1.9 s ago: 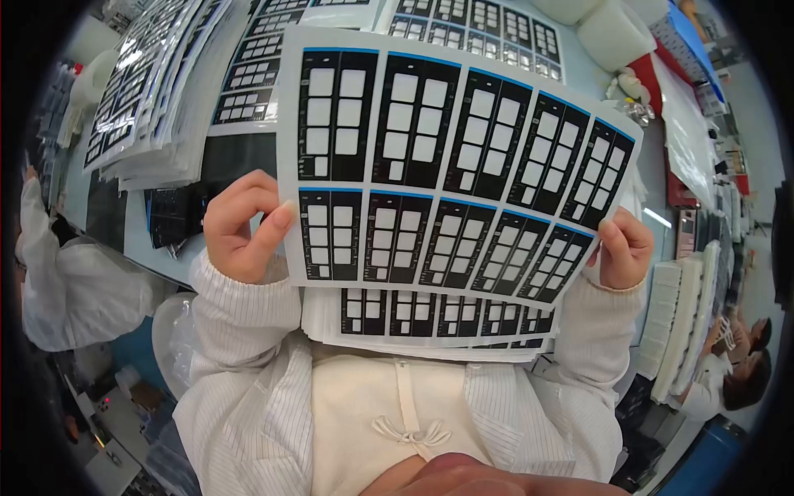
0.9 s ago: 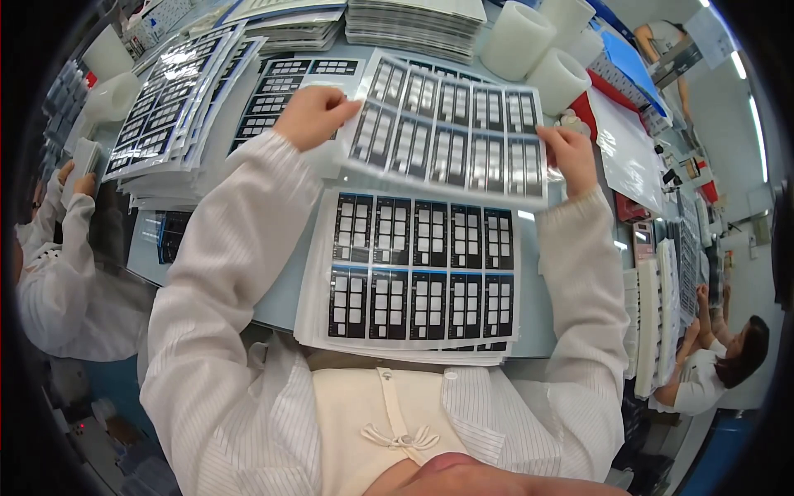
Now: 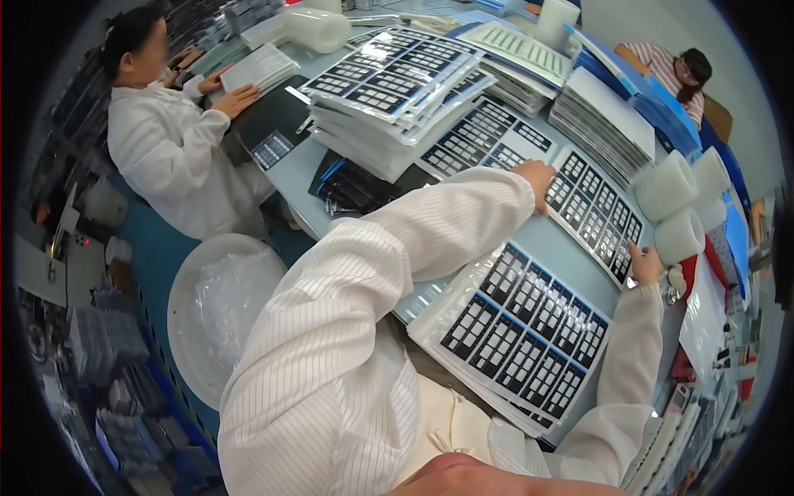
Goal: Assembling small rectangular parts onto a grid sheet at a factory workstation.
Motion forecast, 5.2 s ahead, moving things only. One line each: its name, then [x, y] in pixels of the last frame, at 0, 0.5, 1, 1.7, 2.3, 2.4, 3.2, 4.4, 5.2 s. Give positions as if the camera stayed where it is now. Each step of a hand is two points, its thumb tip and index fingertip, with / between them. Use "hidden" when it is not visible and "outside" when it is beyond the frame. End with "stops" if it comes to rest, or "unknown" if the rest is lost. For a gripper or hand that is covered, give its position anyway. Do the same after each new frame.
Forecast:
clear protective film sheet: hidden hidden hidden hidden [517, 326] [517, 326] [506, 316] [507, 326] [507, 339]
left hand: [543, 214]/[550, 173] [557, 219]/[554, 195] [473, 350]/[489, 324] [443, 362]/[467, 336] [437, 345]/[461, 320] [471, 285]/[491, 258] [494, 252]/[499, 235] [501, 239]/[489, 241] [495, 303]/[526, 290]
right hand: [630, 243]/[644, 248] [647, 252]/[653, 248] [570, 348]/[576, 333] [534, 352]/[539, 338] [542, 324]/[547, 310] [536, 294]/[539, 278] [514, 251]/[513, 229] [519, 333]/[520, 326] [525, 383]/[526, 381]

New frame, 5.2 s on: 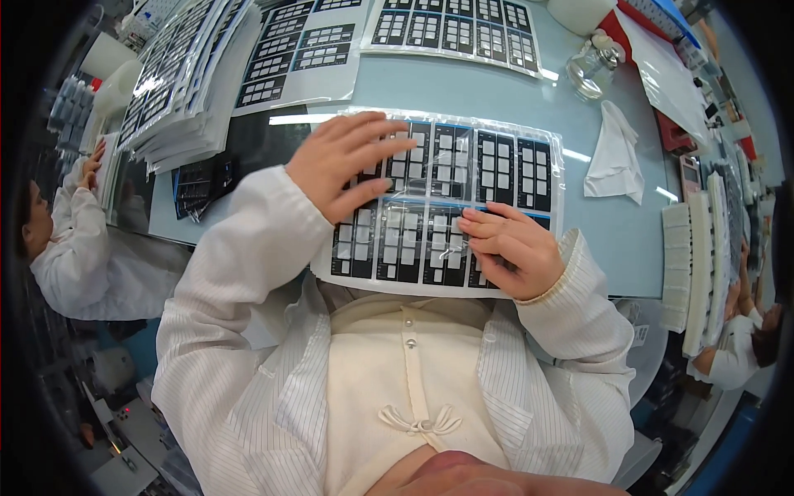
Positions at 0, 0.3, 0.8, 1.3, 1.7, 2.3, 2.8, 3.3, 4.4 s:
clear protective film sheet: [434, 208] [438, 211] [614, 376] [390, 300] [226, 291] [245, 343] hidden hidden hidden
left hand: [380, 182]/[406, 144] [384, 188]/[412, 143] [375, 187]/[408, 133] [358, 356]/[355, 138] [165, 287]/[158, 268] [223, 340]/[201, 356] [139, 233]/[134, 229] [343, 131]/[352, 113] [330, 118]/[344, 96]
right hand: [485, 247]/[482, 245] [491, 251]/[487, 251] [652, 430]/[656, 426] [488, 269]/[385, 251] [354, 214]/[240, 188] [522, 111]/[510, 47] [544, 123]/[542, 108] [541, 144]/[541, 128] outside

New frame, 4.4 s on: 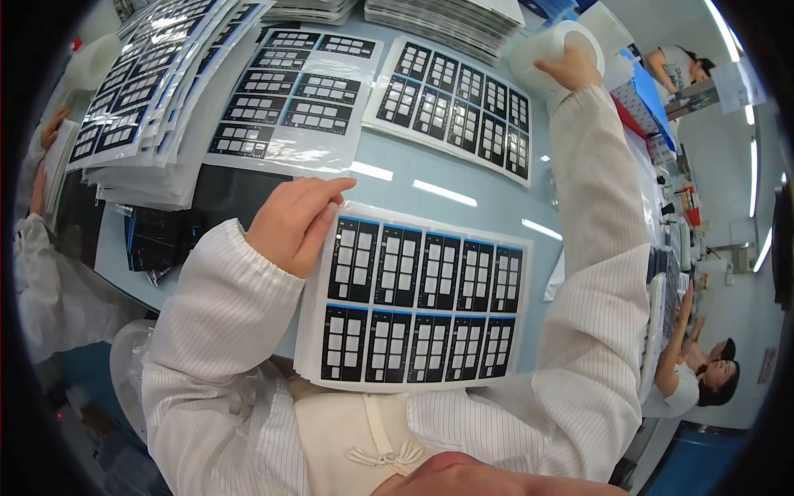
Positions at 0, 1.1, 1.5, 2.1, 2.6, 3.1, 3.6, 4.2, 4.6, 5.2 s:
translucent white film roll: [552, 60] [213, 254] [60, 296] [63, 138] [94, 81] [83, 93] [85, 83] stops
left hand: [328, 210]/[346, 185] [173, 305]/[225, 213] [57, 358]/[53, 315] [76, 104]/[65, 118] [112, 59]/[102, 53] [97, 97]/[72, 89] [106, 155]/[109, 155] [103, 109]/[91, 115] [85, 149]/[63, 152] [87, 175]/[83, 171]
right hand: [539, 65]/[557, 50] [266, 346]/[210, 177] [104, 355]/[55, 301] [479, 203]/[483, 178] [556, 215]/[554, 210] [554, 211]/[548, 207] [549, 213]/[544, 209] [553, 217]/[547, 217] [556, 222]/[553, 220] [559, 228]/[556, 224]

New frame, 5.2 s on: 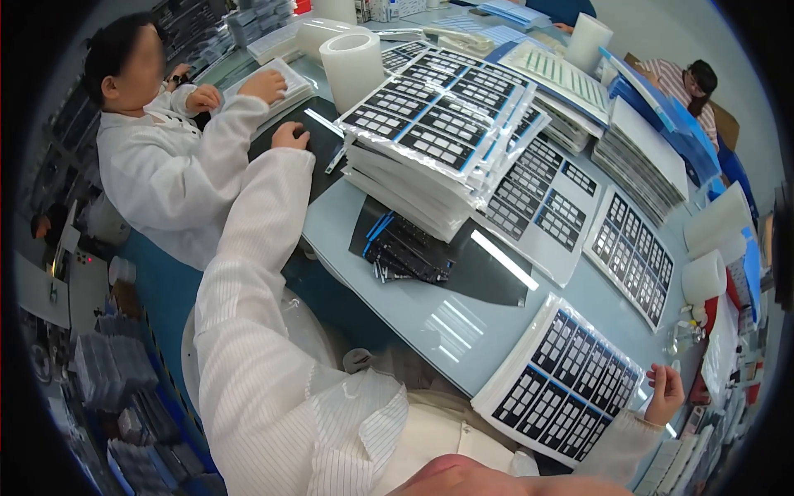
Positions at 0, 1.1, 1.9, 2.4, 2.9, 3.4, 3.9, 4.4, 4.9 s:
printed sheet of black panels: [566, 382] [566, 382] [562, 387] [561, 386] [575, 388] [550, 393] [560, 393] [575, 383] [578, 381]
left hand: [305, 133]/[301, 127] [557, 306]/[565, 293] [551, 303]/[556, 290] [549, 296]/[551, 290] [562, 292]/[563, 287] [542, 285]/[542, 281] [527, 345]/[515, 349] [546, 321]/[525, 325] [548, 322]/[528, 324]
right hand: [662, 370]/[660, 368] [644, 364]/[649, 354] [638, 377]/[640, 367] [636, 370]/[635, 365] [637, 408]/[639, 380] [629, 398]/[626, 401] [628, 410]/[623, 417] [641, 415]/[638, 418] [640, 415]/[638, 419]

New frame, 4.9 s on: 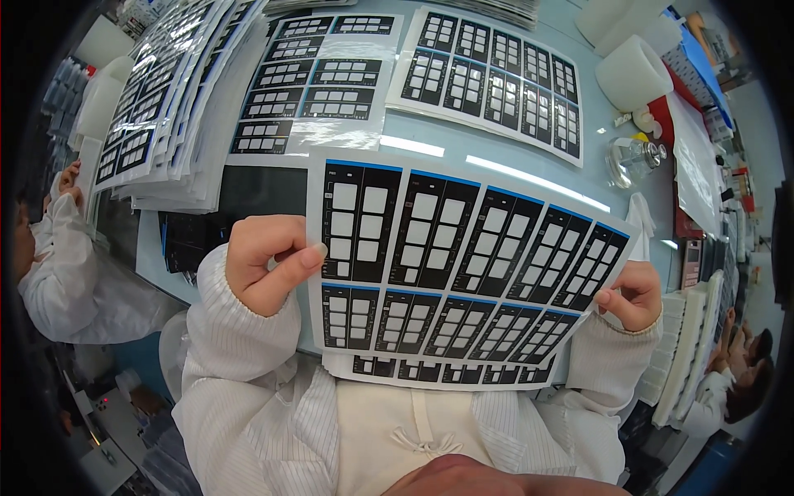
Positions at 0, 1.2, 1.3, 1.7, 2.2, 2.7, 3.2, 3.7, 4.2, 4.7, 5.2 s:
printed sheet of black panels: [462, 285] [455, 287] [455, 287] [452, 290] [445, 283] [453, 287] [450, 279] [452, 279] [459, 267] [472, 255] [478, 255]
left hand: [315, 254]/[304, 263] [304, 253]/[294, 260] [302, 251]/[294, 260] [298, 253]/[288, 262] [293, 247]/[289, 256] [327, 243]/[317, 258] [331, 239]/[314, 258] [339, 241]/[318, 260] [355, 226]/[340, 240] [149, 262]/[169, 265] [145, 204]/[156, 214]
right hand: [599, 296]/[599, 298] [598, 300]/[599, 302] [598, 302]/[599, 305] [599, 302]/[601, 304] [594, 303]/[598, 305] [605, 288]/[608, 295] [608, 282]/[606, 284] [607, 277]/[605, 281] [601, 261]/[602, 271] [592, 252]/[591, 258] [594, 242]/[591, 248]

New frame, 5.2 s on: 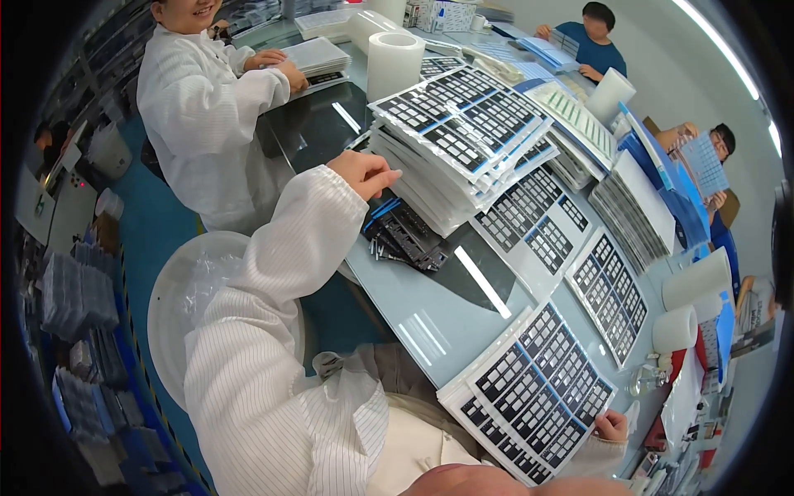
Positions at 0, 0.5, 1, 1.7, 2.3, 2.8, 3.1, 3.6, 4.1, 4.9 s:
translucent white film roll: [395, 64] [395, 64] [395, 64] [395, 64] [395, 64] [395, 64] [395, 64] [405, 75] [421, 91] [421, 91]
left hand: [397, 171]/[385, 183] [333, 110]/[327, 102] [322, 119]/[317, 108] [321, 141]/[312, 121] [327, 148]/[321, 133] [337, 79]/[316, 58] [373, 67]/[366, 39] [377, 55]/[392, 59] [376, 57]/[389, 63] [393, 61]/[377, 41]
right hand: [600, 417]/[595, 422] [601, 418]/[598, 424] [600, 416]/[598, 422] [609, 405]/[605, 416] [583, 422]/[585, 424] [549, 397]/[553, 397] [541, 372]/[544, 373] [554, 336]/[545, 345] [558, 325]/[548, 336] [574, 330]/[565, 347]

